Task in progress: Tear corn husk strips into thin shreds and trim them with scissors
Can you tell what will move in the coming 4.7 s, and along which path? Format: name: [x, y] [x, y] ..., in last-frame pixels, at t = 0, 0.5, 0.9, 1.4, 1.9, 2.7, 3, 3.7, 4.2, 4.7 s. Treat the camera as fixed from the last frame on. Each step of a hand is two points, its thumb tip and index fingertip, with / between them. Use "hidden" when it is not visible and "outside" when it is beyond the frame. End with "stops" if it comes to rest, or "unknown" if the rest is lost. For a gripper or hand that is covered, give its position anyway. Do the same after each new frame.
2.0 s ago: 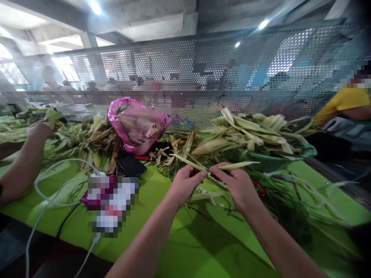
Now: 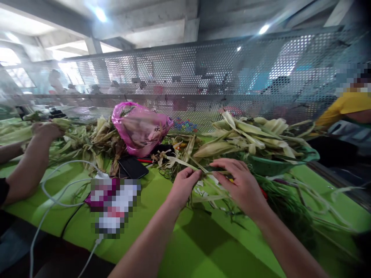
knotted corn husk strips: [204, 174] [203, 172] [200, 172] [207, 176] [203, 173] [206, 179] [205, 176] [210, 178] [214, 179] [215, 179]
left hand: [205, 170]/[203, 177] [202, 168]/[201, 174] [199, 169]/[201, 173] [206, 171]/[207, 178] [204, 169]/[201, 173] [203, 172]/[200, 177] [201, 170]/[199, 175] [207, 178]/[209, 182] [218, 184]/[222, 180] [215, 182]/[220, 179]
right hand: [216, 172]/[213, 167] [207, 176]/[204, 178] [204, 176]/[205, 182] [212, 171]/[212, 174] [206, 174]/[205, 169] [206, 177]/[206, 176] [207, 176]/[207, 172] [212, 171]/[210, 173] [215, 173]/[213, 172] [216, 171]/[212, 169]

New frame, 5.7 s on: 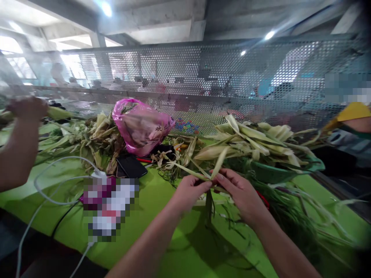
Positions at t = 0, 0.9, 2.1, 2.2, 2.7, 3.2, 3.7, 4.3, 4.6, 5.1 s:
knotted corn husk strips: [212, 182] [208, 180] [204, 178] [205, 178] [212, 183] [208, 183] [205, 177] [202, 175] [206, 179] [209, 179]
left hand: [215, 181]/[216, 185] [208, 173]/[199, 179] [204, 172]/[203, 179] [205, 172]/[201, 182] [216, 183]/[216, 181] [213, 188]/[210, 190] [211, 177]/[207, 182] [204, 173]/[205, 179] [204, 185]/[209, 174] [205, 183]/[204, 181]
right hand: [214, 174]/[210, 173] [211, 179]/[217, 179] [208, 184]/[209, 187] [207, 183]/[210, 188] [218, 175]/[215, 175] [210, 179]/[209, 177] [209, 180]/[208, 176] [208, 179]/[209, 178] [206, 181]/[207, 179] [208, 178]/[210, 183]

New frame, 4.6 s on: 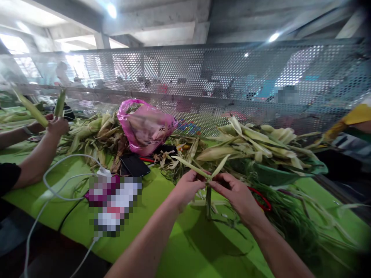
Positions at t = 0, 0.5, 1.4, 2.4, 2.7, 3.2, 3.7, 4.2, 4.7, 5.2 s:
knotted corn husk strips: [209, 180] [212, 179] [210, 179] [214, 180] [209, 179] [207, 176] [207, 178] [204, 179] [210, 181] [211, 187]
left hand: [207, 185]/[212, 175] [208, 184]/[207, 182] [212, 178]/[211, 177] [211, 179]/[214, 183] [211, 176]/[211, 177] [209, 175]/[207, 175] [206, 174]/[204, 178] [208, 174]/[205, 179] [211, 191]/[215, 188] [212, 195]/[215, 195]
right hand: [209, 182]/[210, 180] [211, 179]/[213, 184] [214, 181]/[214, 182] [217, 178]/[216, 179] [220, 177]/[224, 169] [215, 180]/[213, 178] [212, 185]/[207, 180] [209, 186]/[204, 184] [214, 180]/[214, 179] [213, 181]/[212, 178]

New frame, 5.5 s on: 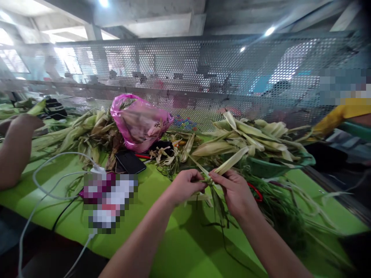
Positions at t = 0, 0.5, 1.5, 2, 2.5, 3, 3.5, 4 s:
knotted corn husk strips: [209, 180] [210, 170] [201, 168] [206, 173] [207, 178] [206, 172] [210, 174] [209, 174]
left hand: [208, 185]/[203, 185] [200, 168]/[197, 166] [201, 166]/[198, 168] [205, 177]/[208, 175] [212, 183]/[213, 186] [206, 176]/[208, 177] [208, 178]/[212, 178] [214, 180]/[210, 179]
right hand: [211, 173]/[212, 170] [218, 167]/[220, 164] [233, 162]/[235, 156] [211, 173]/[208, 170] [207, 175]/[208, 175] [211, 172]/[209, 172] [213, 172]/[211, 170] [209, 171]/[208, 175]

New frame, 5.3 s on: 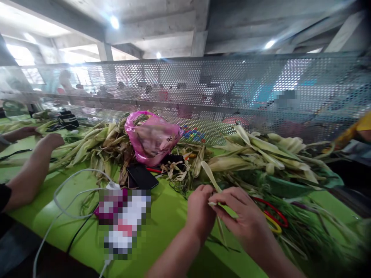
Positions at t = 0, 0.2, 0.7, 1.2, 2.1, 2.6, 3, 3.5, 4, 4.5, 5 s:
knotted corn husk strips: [214, 201] [217, 194] [220, 193] [215, 192] [218, 190] [221, 197] [227, 201] [227, 206] [222, 199] stops
left hand: [217, 197]/[219, 204] [218, 190]/[215, 196] [221, 189]/[220, 192] [218, 187]/[214, 190] [218, 188]/[217, 192] [220, 206]/[224, 206] [230, 209]/[233, 212] [228, 213]/[231, 215] [221, 208]/[219, 205] [222, 210]/[221, 206] [223, 211]/[221, 206]
right hand: [217, 205]/[211, 201] [230, 203]/[230, 204] [229, 196]/[228, 197] [227, 203]/[217, 197] [225, 192]/[219, 188] [226, 199]/[224, 197] [227, 195]/[229, 189] [246, 191]/[242, 187] [227, 202]/[221, 196] [230, 204]/[224, 201] [230, 203]/[224, 202]

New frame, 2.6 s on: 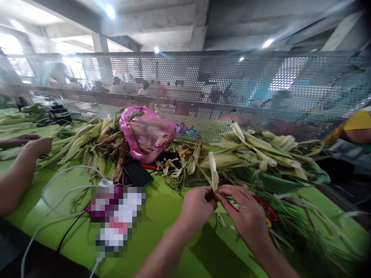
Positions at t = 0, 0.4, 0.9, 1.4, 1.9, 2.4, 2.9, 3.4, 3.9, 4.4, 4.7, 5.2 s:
knotted corn husk strips: [214, 194] [221, 197] [221, 202] [216, 195] [217, 197] [217, 197] [215, 195] [218, 198] stops
left hand: [214, 202]/[217, 202] [223, 205]/[225, 208] [221, 209]/[224, 211] [215, 204]/[213, 201] [215, 206]/[214, 202] [216, 207]/[215, 202] [216, 206]/[213, 200] [217, 207]/[214, 203] [218, 208]/[215, 204] [216, 208]/[215, 202] [217, 209]/[215, 204] [221, 209]/[217, 203]
right hand: [220, 196]/[218, 193] [221, 192]/[223, 185] [239, 188]/[236, 183] [221, 198]/[214, 193] [223, 200]/[218, 197] [224, 199]/[217, 198] [224, 199]/[215, 195] [222, 198]/[218, 197] [221, 200]/[218, 200] [224, 199]/[220, 200] [220, 201]/[215, 203] [227, 202]/[216, 199]

